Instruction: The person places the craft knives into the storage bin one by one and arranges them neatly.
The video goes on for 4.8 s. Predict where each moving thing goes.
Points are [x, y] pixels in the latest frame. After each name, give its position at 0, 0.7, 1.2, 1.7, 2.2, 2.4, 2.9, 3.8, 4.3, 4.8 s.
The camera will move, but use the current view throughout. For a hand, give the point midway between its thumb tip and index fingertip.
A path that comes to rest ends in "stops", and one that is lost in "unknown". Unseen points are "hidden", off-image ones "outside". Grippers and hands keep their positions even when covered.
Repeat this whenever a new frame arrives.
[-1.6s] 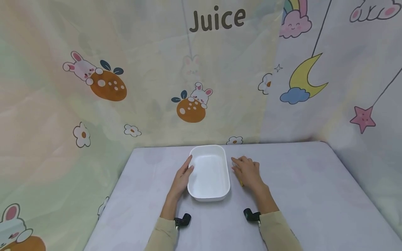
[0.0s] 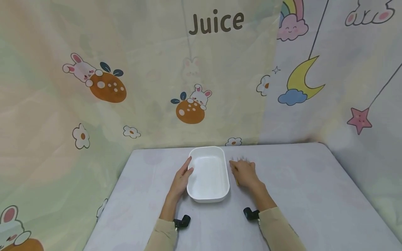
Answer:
gold craft knife: [236, 174] [233, 161] [231, 158] [222, 159] [211, 157] [208, 158] [202, 162] [201, 173] [201, 176] [201, 180]
right hand: [232, 167] [233, 155] [231, 153] [221, 153] [211, 152] [207, 153] [201, 158] [200, 168] [198, 172] [198, 177]

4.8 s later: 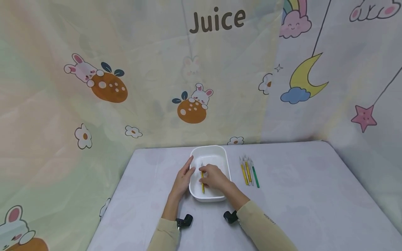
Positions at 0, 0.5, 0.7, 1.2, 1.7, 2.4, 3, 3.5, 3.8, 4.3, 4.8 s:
right hand: [200, 177] [200, 178] [199, 178] [199, 178] [199, 170] [208, 156] [228, 153] [235, 154] [238, 155] [240, 157] [241, 161]

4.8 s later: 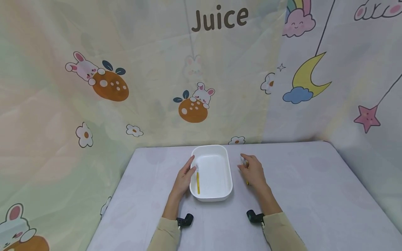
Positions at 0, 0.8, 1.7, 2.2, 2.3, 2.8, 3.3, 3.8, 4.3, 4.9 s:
gold craft knife: hidden hidden [239, 174] [238, 173] [238, 173] [239, 170] [239, 164] [238, 162] [235, 160] [229, 163]
right hand: [242, 161] [239, 168] [237, 171] [237, 170] [237, 169] [238, 167] [240, 158] [238, 157] [234, 156] [228, 158]

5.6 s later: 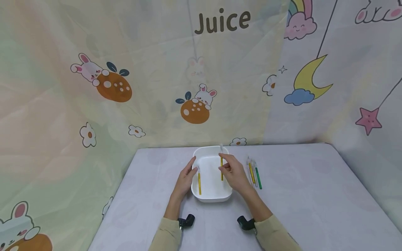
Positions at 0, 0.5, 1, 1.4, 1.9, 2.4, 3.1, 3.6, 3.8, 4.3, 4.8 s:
gold craft knife: [222, 165] [215, 163] [208, 163] [203, 169] [203, 176] [203, 180] stops
right hand: [220, 161] [213, 159] [206, 160] [201, 166] [201, 175] [200, 179] [199, 181] [198, 181] [198, 180] [201, 169] [213, 158]

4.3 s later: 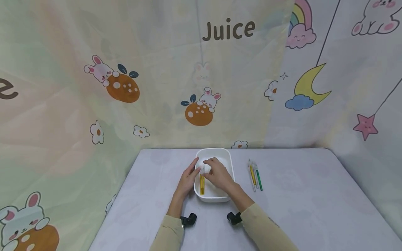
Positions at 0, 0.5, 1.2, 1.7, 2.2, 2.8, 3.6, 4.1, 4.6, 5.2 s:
silver craft knife: [251, 177] [251, 177] hidden hidden hidden hidden hidden [244, 177] stops
right hand: [204, 169] [216, 159] [237, 157] [244, 159] [246, 162] [247, 165] [245, 170] [241, 173] stops

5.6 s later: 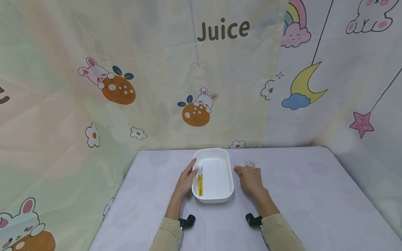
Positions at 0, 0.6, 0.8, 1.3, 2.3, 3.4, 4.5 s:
silver craft knife: [239, 177] [238, 171] [239, 169] [238, 166] [235, 164] [221, 167] [211, 172]
right hand: [239, 173] [239, 166] [240, 165] [238, 162] [236, 158] [221, 161] [209, 166]

